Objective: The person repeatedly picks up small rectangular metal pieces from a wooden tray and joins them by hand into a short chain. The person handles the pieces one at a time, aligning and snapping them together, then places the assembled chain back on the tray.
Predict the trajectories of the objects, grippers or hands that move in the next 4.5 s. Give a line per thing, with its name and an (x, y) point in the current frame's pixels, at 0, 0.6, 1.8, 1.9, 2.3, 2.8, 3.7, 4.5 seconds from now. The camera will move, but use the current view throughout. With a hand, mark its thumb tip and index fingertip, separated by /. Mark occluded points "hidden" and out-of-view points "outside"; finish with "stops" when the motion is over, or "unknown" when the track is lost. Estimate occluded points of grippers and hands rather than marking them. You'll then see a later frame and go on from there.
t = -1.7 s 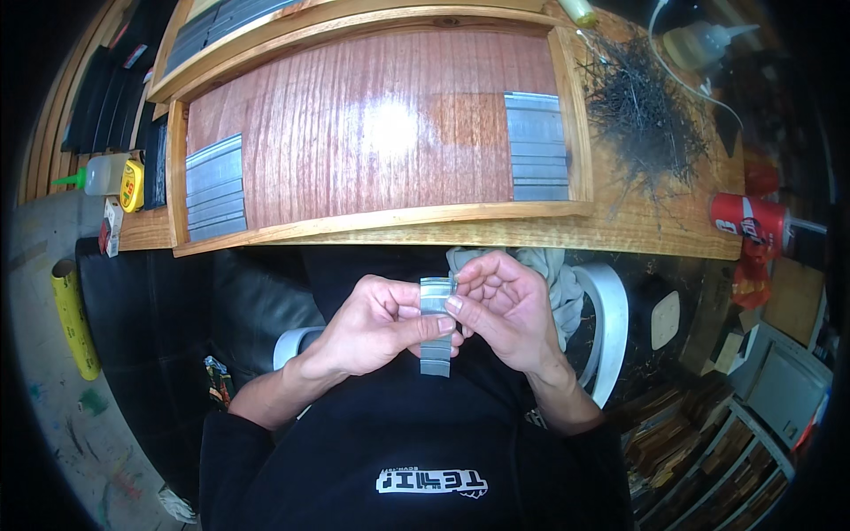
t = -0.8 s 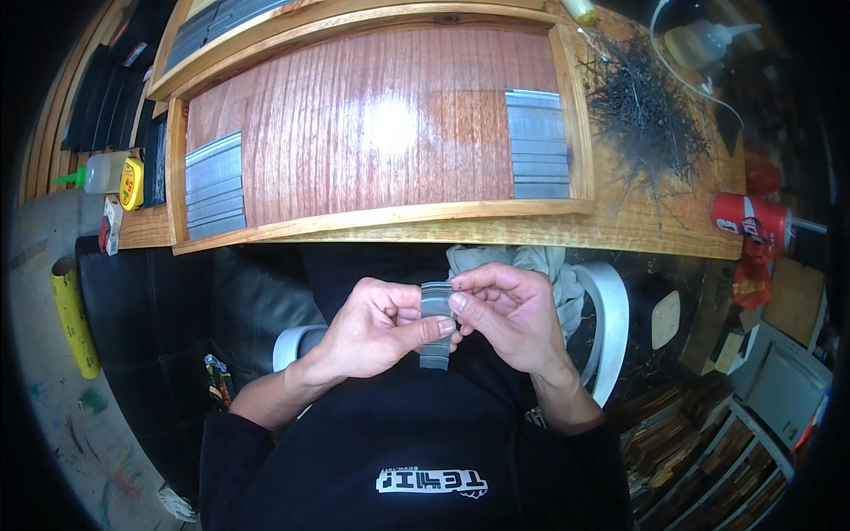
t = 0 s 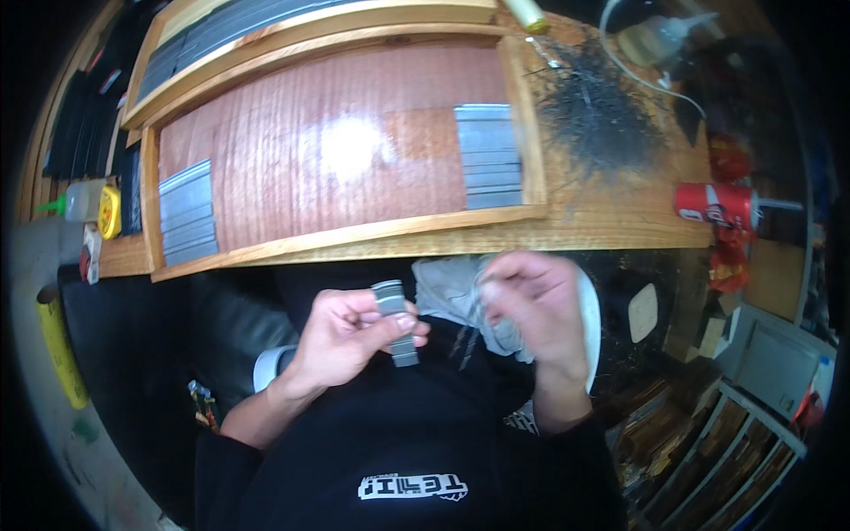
strip of grey metal pieces: (396, 323) (410, 334) (409, 289) (409, 287) (402, 331) (397, 308) (398, 331) (398, 338)
narrow sliver of metal pieces: (471, 332) (434, 342) hidden hidden hidden hidden hidden (415, 325)
left hand: (407, 322)/(417, 309) (422, 331)/(438, 319) (404, 279)/(430, 255) (409, 279)/(427, 256) (416, 328)/(425, 325) (409, 301)/(420, 295) (408, 330)/(422, 315) (408, 334)/(424, 320)
right hand: (483, 286)/(478, 279) (435, 306)/(428, 294) (399, 295)/(390, 270) (402, 285)/(391, 263) (401, 306)/(394, 299) (397, 280)/(387, 277) (409, 311)/(405, 277) (411, 314)/(411, 286)

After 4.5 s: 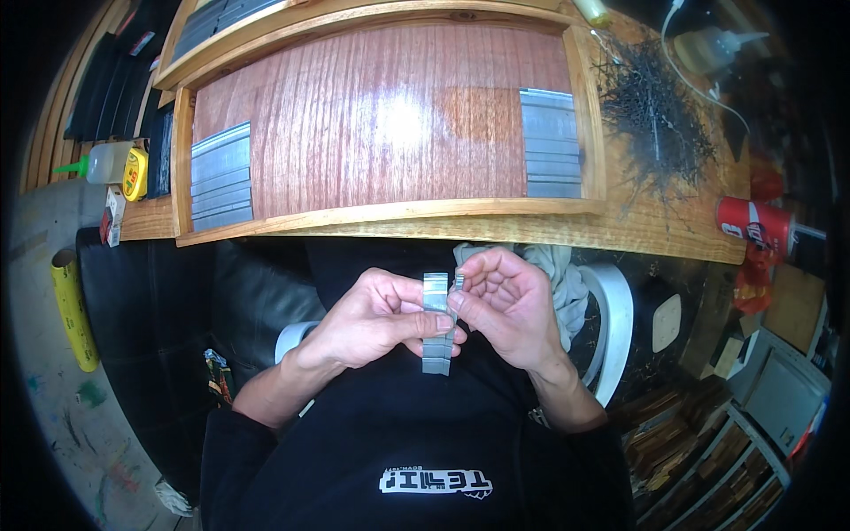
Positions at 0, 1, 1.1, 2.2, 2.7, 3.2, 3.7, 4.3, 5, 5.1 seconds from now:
strip of grey metal pieces: (436, 324) (435, 324) (435, 324) (443, 318) (446, 322) (436, 312) (444, 324) (440, 298) (443, 321) (442, 321)
narrow sliver of metal pieces: (456, 312) (453, 328) (453, 328) (493, 328) (472, 327) (603, 308) hidden hidden hidden hidden
left hand: (447, 321)/(464, 307) (449, 321)/(468, 306) (449, 323)/(467, 307) (456, 315)/(471, 304) (461, 317)/(475, 312) (446, 307)/(460, 301) (453, 317)/(469, 310) (453, 294)/(465, 285) (452, 317)/(468, 303) (452, 316)/(468, 302)
right hand: (452, 300)/(454, 271) (457, 292)/(451, 287) (456, 293)/(450, 289) (496, 282)/(491, 278) (475, 288)/(471, 286) (637, 251)/(627, 253) (453, 291)/(446, 286) (447, 270)/(438, 263) (448, 297)/(448, 271) (448, 298)/(448, 272)

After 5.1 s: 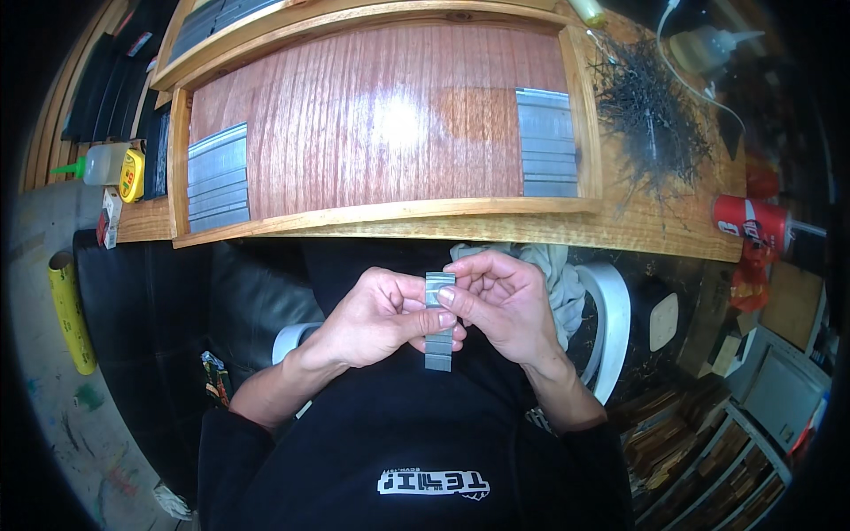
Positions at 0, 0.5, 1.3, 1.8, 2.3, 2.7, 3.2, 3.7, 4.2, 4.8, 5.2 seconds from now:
strip of grey metal pieces: (440, 321) (441, 321) (434, 289) (434, 291) (437, 318) (436, 318) (434, 315) (286, 289) (243, 178) (237, 176) (241, 181)
left hand: (449, 317)/(465, 303) (451, 315)/(467, 304) (448, 282)/(460, 275) (448, 289)/(458, 280) (448, 317)/(459, 308) (448, 317)/(459, 309) (447, 316)/(456, 308) (371, 288)/(296, 173) (197, 203)/(185, 176) (211, 195)/(194, 171) (215, 195)/(196, 169)
right hand: (445, 298)/(445, 272) (447, 297)/(448, 274) (439, 258)/(430, 261) (437, 264)/(429, 263) (436, 293)/(428, 281) (437, 293)/(428, 283) (434, 297)/(424, 281) (331, 281)/(315, 263) (253, 122)/(262, 117) (278, 155)/(288, 175) (274, 143)/(286, 155)

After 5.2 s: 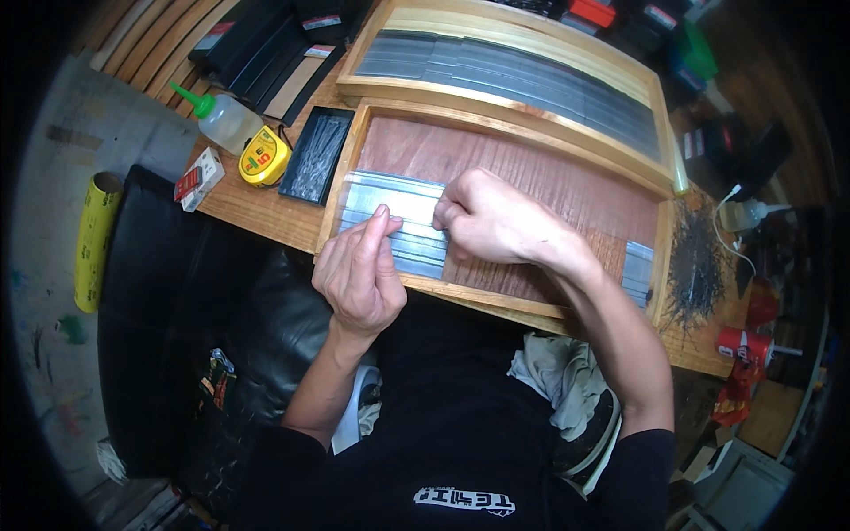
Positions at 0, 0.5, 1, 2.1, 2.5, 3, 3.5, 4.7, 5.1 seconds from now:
strip of grey metal pieces: (430, 239) (450, 238) stops
strip of grey metal pieces: (632, 272) (632, 272) (632, 272) (632, 272) (632, 272) (632, 272) (632, 280) (526, 387) (510, 376)
thin metal pin: hidden hidden hidden (636, 275) (592, 271) (601, 274) (607, 282) hidden hidden
left hand: (382, 234)/(384, 203) (378, 238)/(379, 206) (586, 326)/(599, 289) (619, 283)/(624, 260) (567, 264)/(578, 264) (580, 267)/(591, 263) (593, 277)/(601, 274) (527, 392)/(526, 357) (520, 379)/(527, 358)
right hand: (450, 213)/(444, 224) (425, 220)/(420, 237) (650, 184)/(641, 210) (652, 257)/(651, 246) (663, 261)/(663, 240) (658, 262)/(657, 245) (649, 250)/(653, 228) (536, 364)/(531, 351) (540, 386)/(544, 372)

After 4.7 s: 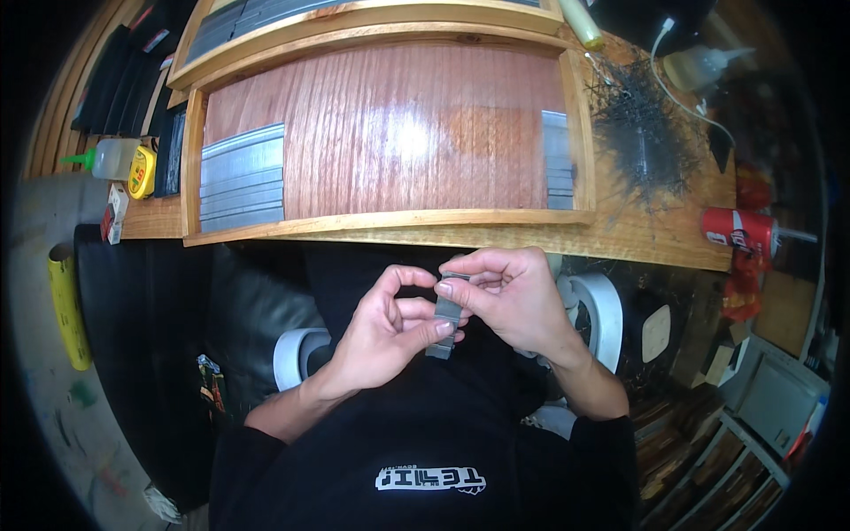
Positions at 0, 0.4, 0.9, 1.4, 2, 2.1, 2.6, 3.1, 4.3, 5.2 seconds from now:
strip of grey metal pieces: (446, 319) (430, 308) (435, 297) (460, 297) (458, 304) (460, 311) (462, 321) (460, 324) (470, 304) (481, 326)
light grey rag: (563, 295) (563, 295) (563, 295) (563, 295) (563, 295) (563, 295) (563, 295) (563, 295) (563, 295) (530, 308)
left hand: (446, 325)/(438, 283) (439, 310)/(444, 283) (439, 285)/(450, 270) (471, 295)/(481, 281) (469, 299)/(476, 291) (473, 307)/(480, 300) (473, 320)/(482, 311) (472, 320)/(480, 310) (475, 317)/(480, 307) (489, 322)/(492, 311)
right hand: (443, 289)/(437, 275) (466, 314)/(471, 295) (457, 342)/(460, 328) (448, 355)/(449, 339) (553, 331)/(540, 314) (619, 309)/(569, 296) (624, 289)/(562, 288) (584, 297)/(547, 282) (494, 309)/(503, 279) (481, 296)/(491, 281)

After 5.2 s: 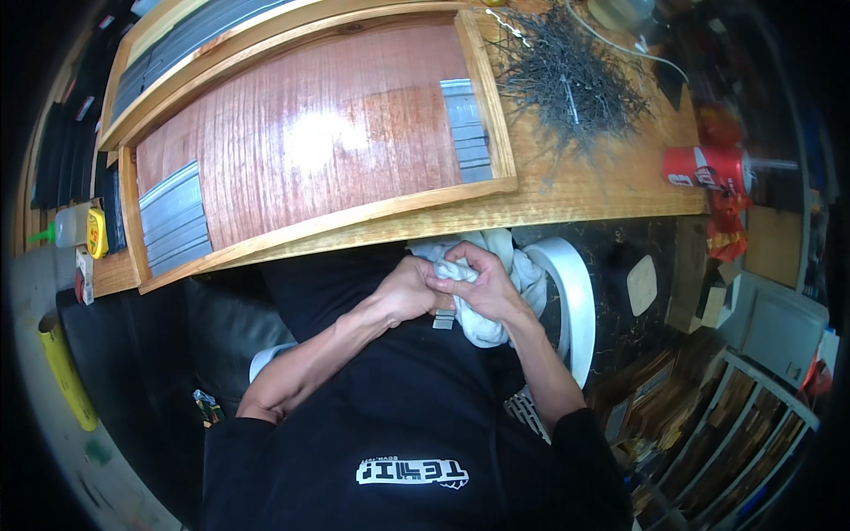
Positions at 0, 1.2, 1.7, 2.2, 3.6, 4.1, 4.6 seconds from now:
strip of grey metal pieces: (444, 313) (377, 318) (386, 332) (367, 283) (375, 309) stops
left hand: (451, 307)/(452, 296) (378, 293)/(393, 278) (393, 325)/(401, 315) (377, 295)/(380, 282) (383, 313)/(389, 297) (386, 312)/(390, 295) (389, 309)/(389, 293)
right hand: (435, 283)/(444, 266) (374, 315)/(359, 292) (371, 301)/(367, 288) (366, 292)/(361, 273) (376, 313)/(378, 301) (381, 310)/(377, 299) (382, 306)/(382, 295)

